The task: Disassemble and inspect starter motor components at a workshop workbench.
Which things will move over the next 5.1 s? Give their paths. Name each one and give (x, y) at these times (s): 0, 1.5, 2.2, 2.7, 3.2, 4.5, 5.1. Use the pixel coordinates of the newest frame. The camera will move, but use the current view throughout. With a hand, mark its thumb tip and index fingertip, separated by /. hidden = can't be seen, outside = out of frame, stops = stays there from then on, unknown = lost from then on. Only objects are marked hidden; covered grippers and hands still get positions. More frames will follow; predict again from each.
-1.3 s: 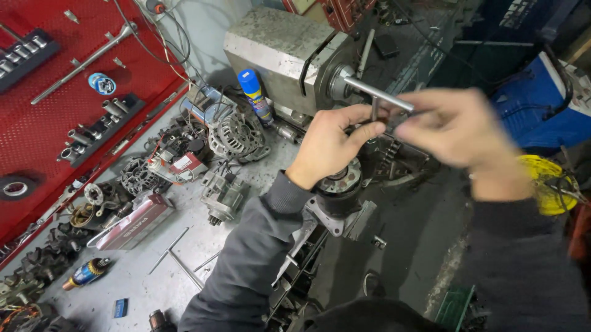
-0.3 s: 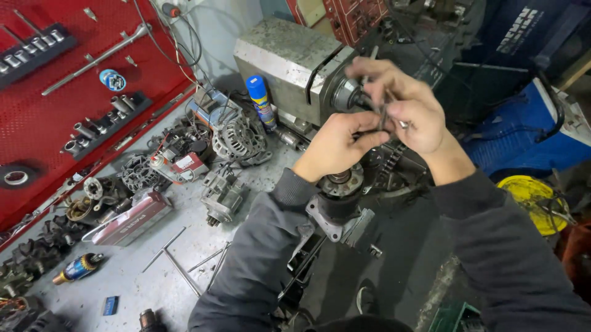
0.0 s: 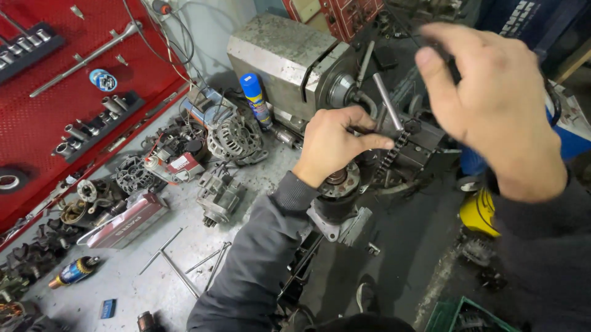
short T-handle socket wrench: (384, 111) (379, 111) (360, 97) (389, 98) hidden (397, 135) (410, 140)
left hand: (391, 145)/(368, 129) (371, 150)/(359, 128) (342, 144)/(325, 139) (307, 164)/(294, 167) (303, 171)/(289, 173) (313, 185)/(303, 187) (305, 203)/(300, 210)
right hand: (422, 60)/(420, 45) (376, 90)/(370, 120) (361, 99)/(371, 90) (403, 62)/(385, 82) (377, 99)/(384, 86) (374, 155)/(393, 143) (390, 143)/(393, 137)

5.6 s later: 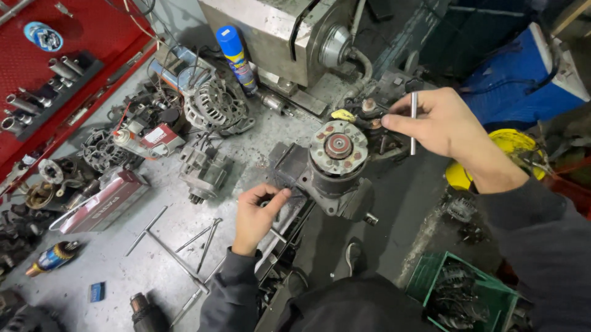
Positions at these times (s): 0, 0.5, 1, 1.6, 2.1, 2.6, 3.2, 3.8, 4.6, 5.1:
short T-handle socket wrench: (414, 122) (317, 207) (252, 265) (228, 208) (225, 218) stops
large steel socket: hidden hidden hidden hidden (311, 239) (337, 183) (335, 176) (342, 167) (334, 174) (339, 173)
black starter field housing with brush plate: (337, 159) (337, 159) (337, 159) (337, 159) (337, 159) (334, 189) (339, 179) (339, 176) (336, 184) (340, 186)
left hand: (287, 193)/(282, 200) (292, 275)/(290, 283) (227, 307)/(233, 311) (226, 311)/(213, 288) (311, 277)/(259, 200) (365, 216)/(323, 141) (365, 199)/(327, 146) (364, 199)/(334, 141) (361, 207)/(339, 143) (364, 209)/(340, 144)

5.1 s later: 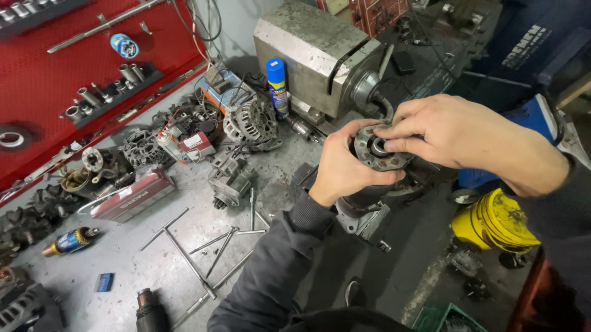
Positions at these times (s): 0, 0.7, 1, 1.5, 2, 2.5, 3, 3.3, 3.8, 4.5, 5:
large steel socket: (380, 146) (378, 138) (378, 123) (366, 103) (247, 78) (139, 227) (125, 269) (125, 273) (141, 259) stops
black starter field housing with brush plate: (377, 160) (376, 155) (378, 144) (370, 129) (264, 110) (150, 235) (139, 271) (139, 273) (156, 260) stops
worn silver armature with yellow bands: (369, 154) (369, 154) (369, 154) (369, 154) (369, 154) (364, 188) (374, 168) (419, 158) (411, 167) (284, 229) (346, 271)
left hand: (399, 175)/(381, 124) (400, 166)/(383, 117) (404, 155)/(388, 100) (391, 129)/(370, 73) (281, 112)/(251, 62) (167, 232)/(134, 212) (150, 264)/(117, 258) (149, 266)/(115, 261) (157, 272)/(97, 271) (253, 249)/(272, 241) (290, 230)/(296, 226)
right hand: (390, 152)/(380, 140) (434, 132)/(425, 111) (434, 173)/(424, 144) (393, 195)/(401, 152) (381, 209)/(389, 173) (364, 197)/(382, 181) (373, 175)/(397, 155) (431, 161)/(431, 155) (441, 172)/(427, 161) (278, 256)/(277, 245) (359, 306)/(348, 285)

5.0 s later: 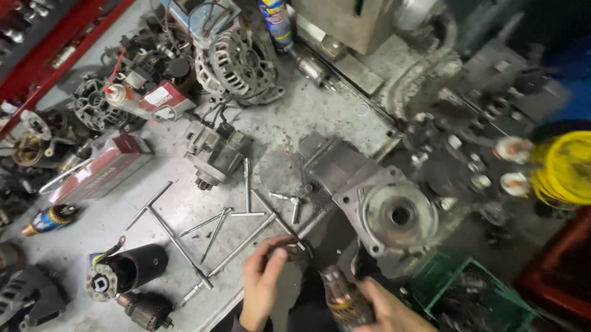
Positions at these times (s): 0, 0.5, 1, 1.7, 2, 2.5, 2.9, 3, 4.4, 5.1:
worn silver armature with yellow bands: (347, 304) (377, 308) (380, 309) (382, 302) (377, 307) (389, 295) (389, 296) (389, 296) (387, 297) (384, 294)
left hand: (282, 250)/(290, 238) (391, 237)/(390, 210) (396, 241)/(377, 240) (251, 199)/(236, 185) (375, 245)/(388, 218) (370, 231)/(370, 219) (376, 235)/(377, 209) (376, 235)/(380, 208) (303, 209)/(318, 181) (362, 235)/(370, 215)
right hand: (360, 327)/(351, 288) (382, 327)/(364, 301) (383, 329)/(369, 286) (381, 309)/(371, 280) (376, 319)/(364, 289) (387, 309)/(375, 283) (388, 308)/(375, 284) (388, 308)/(375, 284) (385, 306)/(372, 284) (382, 303)/(370, 280)

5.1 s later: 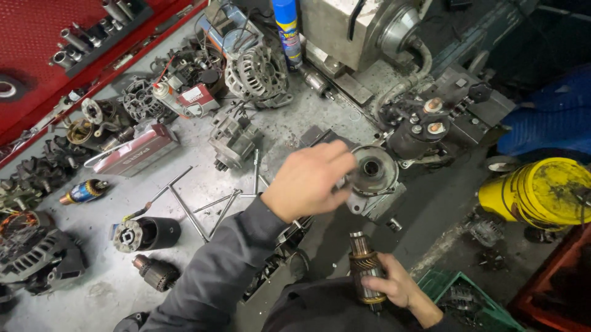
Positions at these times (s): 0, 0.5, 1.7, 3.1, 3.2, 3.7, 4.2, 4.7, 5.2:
worn silver armature with yellow bands: (368, 273) (327, 257) (176, 328) outside (127, 331) outside outside (118, 331) (128, 325)
new armature with blue wrap: (85, 191) (85, 191) (85, 191) (85, 191) (85, 191) (74, 201) (67, 219) (134, 319) (146, 319)
left hand: (342, 193)/(347, 172) (251, 244)/(251, 237) outside outside outside outside outside outside outside
right hand: (365, 282)/(356, 265) (322, 260)/(316, 244) outside (89, 320)/(95, 299) (40, 296)/(51, 274) (69, 232)/(58, 206) (43, 245)/(49, 229) outside/(114, 331) outside/(132, 323)

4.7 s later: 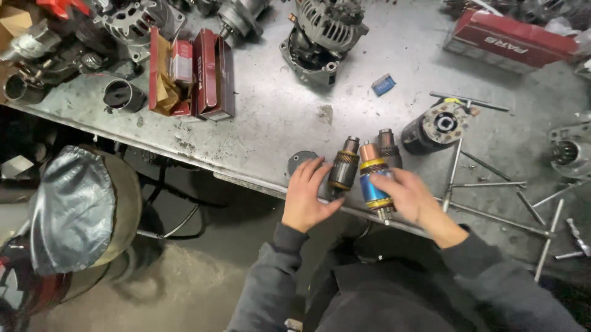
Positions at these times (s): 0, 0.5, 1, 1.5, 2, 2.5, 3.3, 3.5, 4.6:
worn silver armature with yellow bands: (344, 169) (338, 166) (344, 167) (343, 166) (344, 165) (345, 162) (342, 161) (341, 159) (347, 151)
new armature with blue wrap: (375, 182) (371, 188) (365, 176) (366, 171) stops
dark burnt armature: (390, 150) (390, 150) (390, 150) (390, 150) (390, 150) (390, 150) (390, 150) (390, 150) (397, 165)
left hand: (338, 199)/(328, 166) (333, 191)/(345, 152) (328, 188)/(339, 149) (324, 186)/(336, 148) (325, 183)/(338, 146) (328, 182)/(338, 143) (329, 183)/(337, 141) (322, 177)/(325, 134) (335, 176)/(334, 143)
right hand: (377, 177)/(379, 183) (364, 183)/(376, 185) (354, 177)/(377, 185) (359, 192)/(378, 176) (360, 192)/(367, 158) (362, 194)/(367, 162) (363, 193)/(377, 159) (397, 199)/(419, 176) (389, 176)/(416, 174)

